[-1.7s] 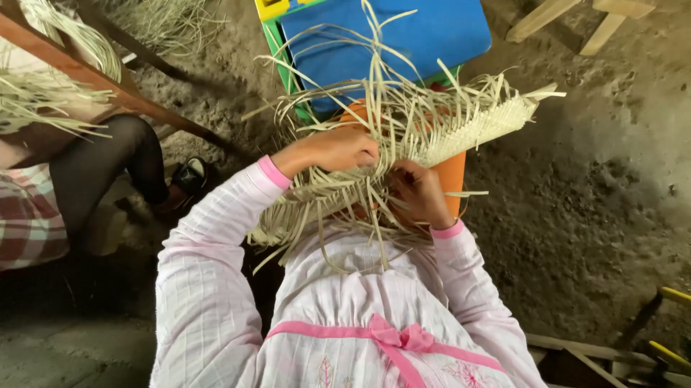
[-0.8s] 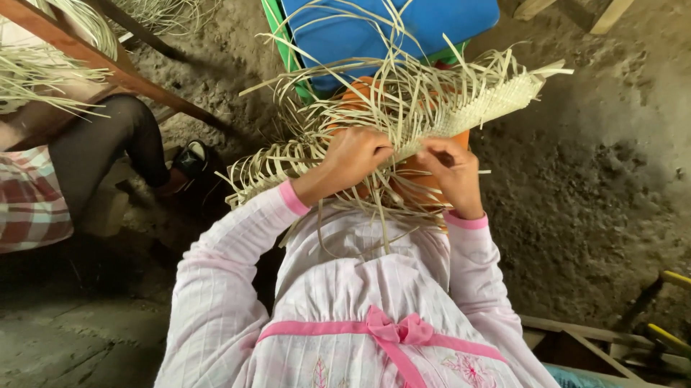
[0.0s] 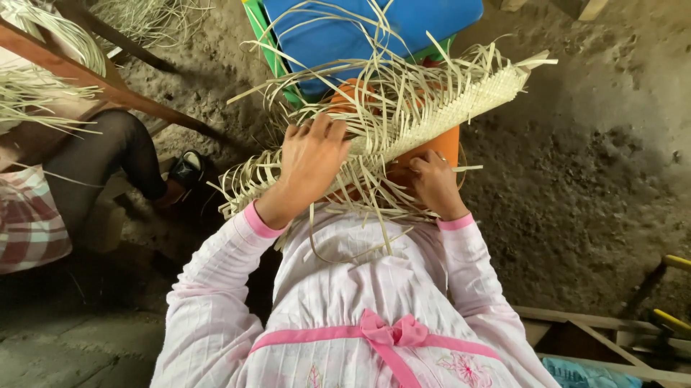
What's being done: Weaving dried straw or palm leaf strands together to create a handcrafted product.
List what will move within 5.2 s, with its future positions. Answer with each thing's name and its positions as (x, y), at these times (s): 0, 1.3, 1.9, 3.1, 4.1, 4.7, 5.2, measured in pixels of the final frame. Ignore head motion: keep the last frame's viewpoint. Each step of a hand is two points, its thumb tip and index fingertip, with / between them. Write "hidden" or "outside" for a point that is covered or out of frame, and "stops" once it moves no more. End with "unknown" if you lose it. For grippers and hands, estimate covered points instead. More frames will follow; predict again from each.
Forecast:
woven palm leaf piece with loose strands: (378, 145) (381, 142) (372, 150) (374, 149) (379, 144) (398, 131) (403, 136)
left hand: (345, 142)/(340, 131) (428, 162)/(420, 170) (303, 33)/(319, 53) (184, 44)/(162, 7) (309, 124)/(305, 135) (399, 141)/(399, 116) (379, 129)/(382, 147)
right hand: (410, 173)/(410, 167) (443, 166)/(446, 164) outside/(671, 264) (463, 135)/(457, 130) (428, 127)/(421, 127) (405, 133)/(397, 141) (407, 129)/(388, 129)

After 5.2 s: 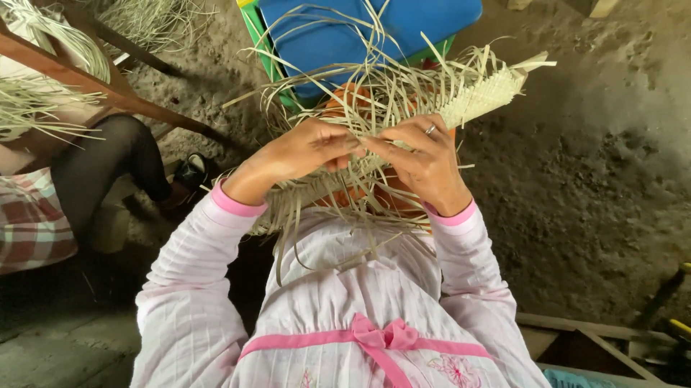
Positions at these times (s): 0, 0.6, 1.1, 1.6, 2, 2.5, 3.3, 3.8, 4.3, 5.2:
woven palm leaf piece with loose strands: (376, 149) (365, 147) (372, 146) (381, 144) (383, 143) (385, 142) (371, 145) (353, 150) (362, 144) (375, 139)
left hand: (354, 141)/(359, 158) (338, 159)/(334, 166) (358, 169)/(357, 173) (361, 168)/(361, 170) (362, 169)/(366, 169) (367, 161)/(371, 157) (335, 143)/(335, 144) (341, 156)/(339, 164) (348, 165)/(340, 168) (344, 154)/(339, 162)
right hand: (383, 141)/(363, 141) (374, 164)/(370, 166) (386, 168)/(385, 166) (386, 168)/(386, 165) (387, 167)/(386, 166) (388, 168)/(388, 168) (371, 164)/(370, 163) (355, 161)/(351, 158) (354, 158)/(351, 157) (351, 145)/(351, 142)

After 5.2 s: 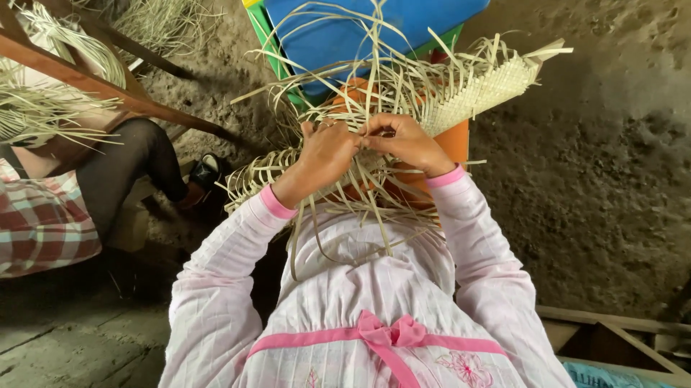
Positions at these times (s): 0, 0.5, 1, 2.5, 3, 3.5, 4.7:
left hand: (353, 151)/(348, 158) (350, 147)/(348, 155) (353, 149)/(345, 158) (363, 174)/(358, 182) (365, 168)/(358, 181) (359, 168)/(355, 178) (367, 166)/(358, 179)
right hand: (360, 141)/(359, 138) (360, 144)/(363, 140) (359, 167)/(358, 168) (380, 167)/(379, 171) (378, 165)/(373, 165) (372, 175)/(377, 171) (373, 181)/(372, 188)

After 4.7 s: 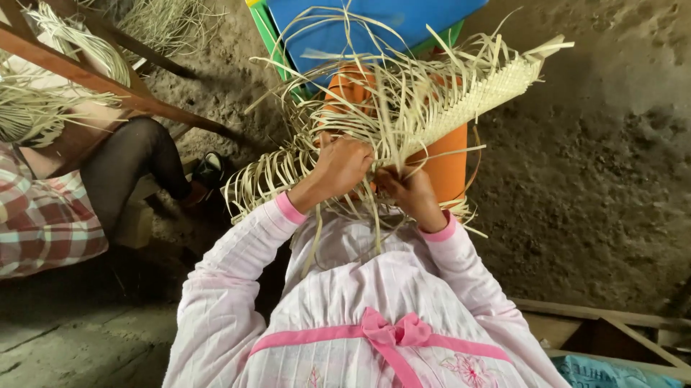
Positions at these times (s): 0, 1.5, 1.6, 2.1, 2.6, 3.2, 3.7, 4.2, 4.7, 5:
left hand: (368, 159)/(359, 172) (369, 166)/(360, 175) (370, 165)/(361, 173) (380, 163)/(367, 169) (379, 162)/(366, 168) (375, 162)/(361, 173) (381, 162)/(361, 171) (371, 163)/(360, 170) (385, 156)/(365, 167) (383, 156)/(367, 165)
right hand: (373, 174)/(373, 181) (386, 154)/(389, 149) (384, 167)/(385, 161) (373, 192)/(376, 182) (384, 172)/(387, 170) (383, 174)/(384, 176) (390, 158)/(390, 154) (387, 155)/(393, 148) (380, 184)/(385, 179) (392, 170)/(397, 166)

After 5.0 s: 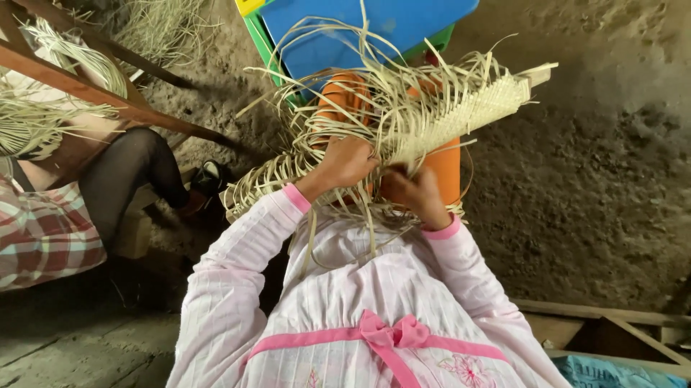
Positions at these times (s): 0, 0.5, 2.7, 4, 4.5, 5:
left hand: (376, 158)/(361, 168) (373, 169)/(359, 177) (360, 152)/(357, 159) (348, 31)/(327, 8) (341, 142)/(340, 139) (339, 149)/(345, 138)
right hand: (385, 172)/(390, 168) (385, 160)/(386, 169) outside/(690, 237) (380, 173)/(379, 182) (392, 152)/(387, 159) (390, 144)/(380, 153)

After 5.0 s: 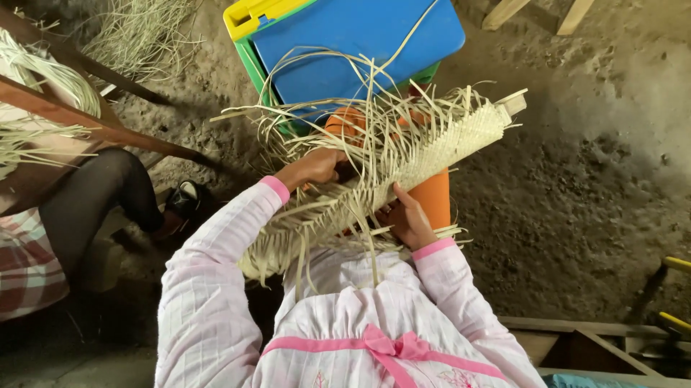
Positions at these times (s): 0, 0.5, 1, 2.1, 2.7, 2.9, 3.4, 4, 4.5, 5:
woven palm leaf piece with loose strands: (380, 181) (377, 185) (374, 188) (367, 190) (366, 189) (365, 200) (373, 191) (376, 191) (367, 190) (365, 191)
left hand: (337, 178)/(343, 166) (337, 182)/(342, 173) (352, 175)/(357, 171) (275, 88)/(280, 60) (403, 227)/(394, 217) (324, 264)/(330, 264) (178, 177)/(153, 211) (382, 201)/(382, 198) (308, 183)/(298, 177) (130, 138)/(158, 134)
right hand: (396, 179)/(383, 186) (392, 186)/(383, 192) (395, 200)/(393, 196) (385, 192)/(384, 194) (495, 240)/(499, 230) (408, 198)/(398, 181) (393, 200)/(398, 195) (381, 199)/(388, 194) (383, 196)/(381, 197) (385, 192)/(386, 179)

